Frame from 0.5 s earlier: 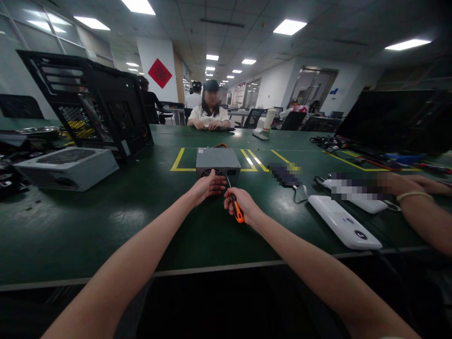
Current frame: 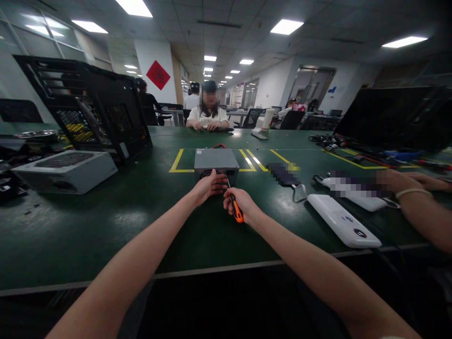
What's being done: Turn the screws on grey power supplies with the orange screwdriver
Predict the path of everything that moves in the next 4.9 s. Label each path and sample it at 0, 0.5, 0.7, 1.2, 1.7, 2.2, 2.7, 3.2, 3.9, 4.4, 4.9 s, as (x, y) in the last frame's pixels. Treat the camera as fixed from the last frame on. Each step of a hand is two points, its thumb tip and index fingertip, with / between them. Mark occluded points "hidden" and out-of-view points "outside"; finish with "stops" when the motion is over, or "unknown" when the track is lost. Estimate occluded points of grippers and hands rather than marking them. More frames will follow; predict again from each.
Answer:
orange and black screwdriver: (234, 202) (239, 197) (240, 197) (242, 188) (238, 185) (239, 188) (238, 191) (240, 189) (239, 191) (240, 188) (237, 185)
left hand: (215, 170)/(227, 176) (222, 180)/(225, 177) (230, 187)/(236, 185) (231, 180)/(234, 176) (218, 177)/(224, 167) stops
right hand: (227, 192)/(225, 195) (234, 185)/(233, 188) (232, 186)/(234, 183) (237, 188)/(239, 183) (239, 193)/(235, 192) (237, 195)/(236, 191) (237, 197)/(236, 194) (235, 196)/(237, 198) (238, 199)/(237, 197) (239, 194)/(241, 188) (240, 195)/(233, 191)

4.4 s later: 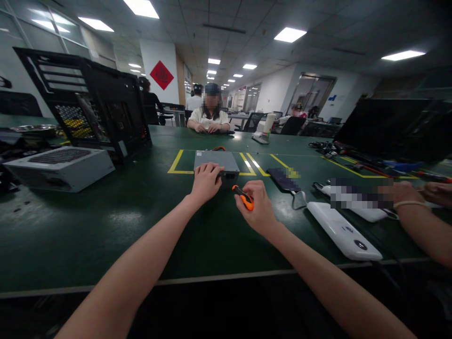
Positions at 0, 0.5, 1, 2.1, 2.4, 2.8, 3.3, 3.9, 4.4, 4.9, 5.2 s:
right hand: (238, 199)/(240, 193) (239, 200)/(233, 196) (238, 198)/(235, 194) (238, 201)/(234, 195) (240, 200)/(235, 194) (239, 199)/(237, 193) (237, 202)/(232, 196) (239, 201)/(234, 196) (234, 205)/(231, 200) (237, 202)/(236, 199) (233, 204)/(231, 202)

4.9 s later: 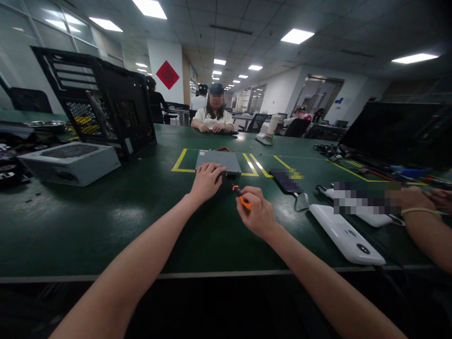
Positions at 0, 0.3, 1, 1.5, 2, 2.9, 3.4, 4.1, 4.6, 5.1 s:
right hand: (239, 201)/(238, 198) (235, 203)/(233, 201) (235, 207)/(233, 205) (237, 205)/(235, 201) stops

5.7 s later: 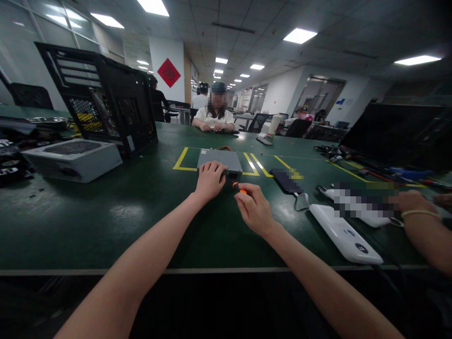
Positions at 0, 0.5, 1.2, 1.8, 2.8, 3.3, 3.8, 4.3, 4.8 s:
orange and black screwdriver: (239, 189) (238, 189) (239, 188) (240, 188) (240, 189) (240, 190) (240, 190) (239, 191) (254, 192)
right hand: (240, 199)/(235, 195) (238, 200)/(233, 196) (241, 198)/(237, 192) (241, 198)/(236, 191) (242, 197)/(239, 189) (241, 198)/(238, 189) (242, 197)/(238, 189) (241, 198)/(236, 191) (252, 200)/(254, 196)

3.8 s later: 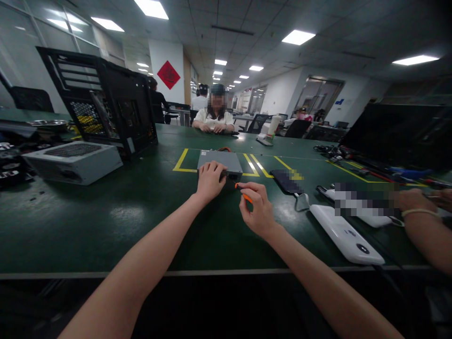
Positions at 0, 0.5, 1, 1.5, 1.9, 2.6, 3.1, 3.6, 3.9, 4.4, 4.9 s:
orange and black screwdriver: (241, 191) (240, 193) (254, 194) (258, 194) (256, 206) (279, 258) (267, 246) (261, 206) (255, 198) stops
left hand: (224, 177)/(226, 170) (224, 177)/(226, 170) (218, 173)/(224, 166) (201, 201)/(210, 204) (207, 203)/(208, 205) (229, 208)/(233, 206) (226, 211)/(230, 209) (236, 186)/(240, 181) (239, 185)/(245, 183) (240, 183)/(245, 181) (233, 185)/(238, 183)
right hand: (243, 199)/(238, 190) (242, 200)/(237, 192) (252, 201)/(255, 197) (257, 201)/(262, 197) (255, 213)/(258, 210) (285, 266)/(298, 277) (265, 260)/(272, 254) (263, 216)/(259, 211) (259, 210)/(255, 206) (256, 209)/(250, 205) (253, 202)/(249, 197)

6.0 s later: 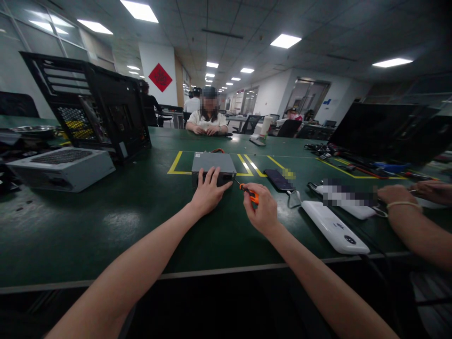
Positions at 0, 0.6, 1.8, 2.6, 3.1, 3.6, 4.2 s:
right hand: (244, 198)/(243, 192) (238, 202)/(239, 202) (240, 199)/(237, 194) (244, 198)/(239, 191) (242, 200)/(238, 193) (243, 199)/(239, 195) (243, 198)/(242, 194)

